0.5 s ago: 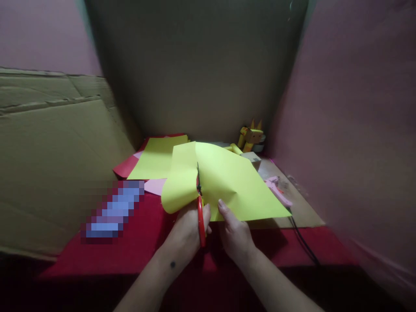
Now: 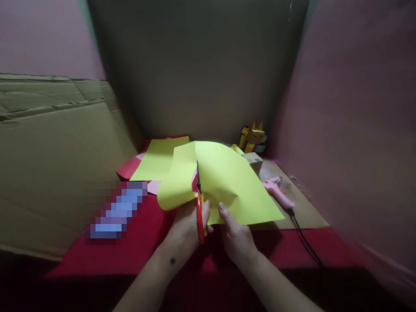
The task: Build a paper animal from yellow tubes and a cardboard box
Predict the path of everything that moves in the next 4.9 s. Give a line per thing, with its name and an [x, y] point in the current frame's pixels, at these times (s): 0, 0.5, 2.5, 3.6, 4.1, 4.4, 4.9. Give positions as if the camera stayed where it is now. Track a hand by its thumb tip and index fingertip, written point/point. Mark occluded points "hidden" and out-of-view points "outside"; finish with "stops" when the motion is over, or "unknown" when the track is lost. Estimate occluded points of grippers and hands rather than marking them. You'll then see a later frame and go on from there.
red and yellow scissors: [199, 198] [195, 189] [171, 168] [129, 159] [173, 168] [197, 182] [192, 188]
large yellow paper sheet: [229, 184] [231, 185] hidden [170, 159] [166, 160] stops
wide yellow paper strip: hidden [172, 183] [220, 218] [220, 218] [217, 203] [217, 203] [215, 198]
left hand: [210, 199]/[213, 208] [207, 197]/[207, 207] [184, 166]/[185, 166] [150, 162]/[136, 157] [184, 174]/[175, 166] [212, 190]/[202, 187] [206, 187]/[201, 187]

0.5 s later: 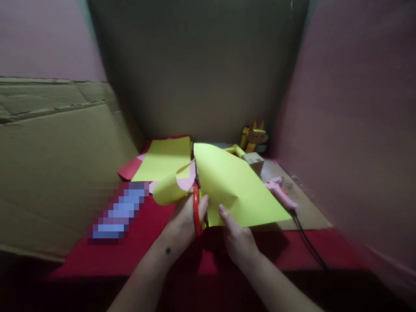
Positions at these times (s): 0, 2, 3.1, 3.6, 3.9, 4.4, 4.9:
red and yellow scissors: [196, 191] [173, 170] [131, 160] [174, 170] [198, 184] [193, 189] [198, 187]
large yellow paper sheet: [233, 186] hidden [171, 160] [167, 160] stops
wide yellow paper strip: [173, 185] [221, 220] [221, 220] [219, 204] [218, 205] [217, 199] [216, 195]
left hand: [208, 198]/[209, 208] [185, 168]/[186, 167] [151, 163]/[137, 159] [185, 175]/[176, 167] [213, 191]/[203, 188] [207, 188]/[202, 189] [214, 197]/[206, 188]

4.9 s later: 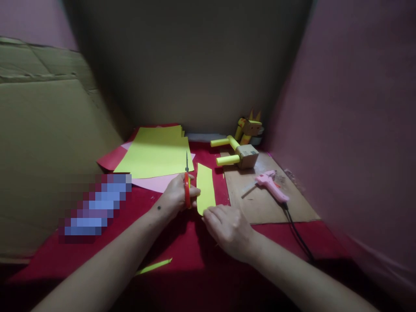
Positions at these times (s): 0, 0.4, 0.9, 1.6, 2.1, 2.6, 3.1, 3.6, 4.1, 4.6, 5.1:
red and yellow scissors: [187, 179] [170, 165] [172, 170] [183, 180] [184, 192] stops
wide yellow paper strip: [205, 190] [201, 181] [217, 158] [263, 136] [322, 119] [324, 130] [304, 126] [298, 125] [273, 81] [229, 102] [226, 105]
cardboard box with yellow tubes: [244, 156] [244, 156] [244, 156] [244, 156] [246, 153] [240, 146] [217, 142] [217, 143] [216, 147] stops
left hand: [205, 190]/[196, 180] [192, 175]/[181, 162] [187, 175]/[186, 175] [190, 183]/[186, 180] [245, 158]/[245, 140] [239, 150]/[244, 132] [216, 147]/[217, 129] [216, 147]/[213, 126] [232, 99]/[231, 109] [216, 119]/[214, 109] [216, 122]/[215, 116]
right hand: [208, 220]/[205, 224] [217, 186]/[218, 176] [224, 168]/[224, 159] [266, 148]/[273, 134] [320, 142]/[325, 131] [320, 150]/[320, 141] [308, 147]/[307, 137] [299, 145]/[299, 134] [260, 115]/[261, 99] [228, 124]/[225, 119] [227, 125]/[225, 121]

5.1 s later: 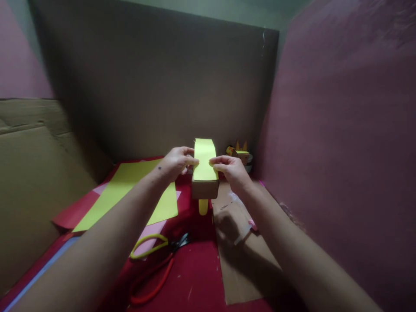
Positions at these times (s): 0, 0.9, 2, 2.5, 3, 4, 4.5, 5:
wide yellow paper strip: [205, 157] [237, 178] [210, 207] [207, 210] [206, 209] [207, 210] [219, 201] [223, 172]
left hand: [200, 162]/[200, 154] [191, 142]/[193, 145] [201, 165]/[200, 171] [202, 169]/[203, 170] [203, 169]/[204, 170] [203, 170]/[203, 171] [199, 163]/[197, 163] [192, 169]/[191, 159]
right hand: [212, 166]/[210, 161] [233, 166]/[226, 154] [208, 188]/[212, 177] [211, 190]/[213, 182] [213, 193]/[213, 181] [213, 186]/[214, 193] [219, 182]/[220, 185] [221, 165]/[220, 166]

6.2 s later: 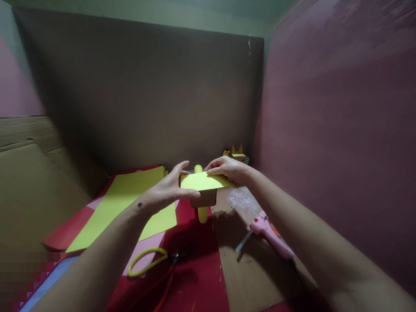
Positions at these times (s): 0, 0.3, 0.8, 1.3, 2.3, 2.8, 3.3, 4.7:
wide yellow paper strip: [209, 181] [209, 181] [212, 180] [213, 180] [213, 180] [212, 181] [212, 181] [225, 159]
left hand: [200, 190]/[189, 163] [200, 195]/[194, 168] [202, 190]/[194, 172] [200, 187]/[194, 173] [201, 189]/[197, 176] [202, 189]/[197, 175] [201, 189]/[197, 175] [189, 172]/[173, 152]
right hand: [205, 175]/[205, 174] [209, 174]/[207, 174] [212, 174]/[209, 173] [211, 174]/[209, 174] [215, 192]/[207, 172] [216, 184]/[206, 174] [218, 183]/[206, 175] [230, 162]/[224, 156]

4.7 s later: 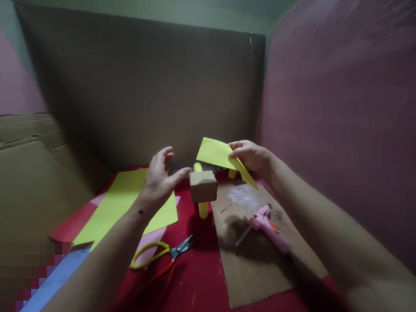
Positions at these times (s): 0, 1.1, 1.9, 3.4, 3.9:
wide yellow paper strip: [225, 156] [218, 233] [214, 255] [198, 251] [198, 250]
left hand: [189, 168]/[174, 149] [220, 211]/[211, 202] [196, 216]/[191, 213] [199, 221]/[196, 217] [195, 217]/[195, 220]
right hand: [230, 159]/[224, 154] [223, 214]/[222, 200] [211, 215]/[209, 209] [205, 217]/[206, 215] [205, 215]/[207, 219]

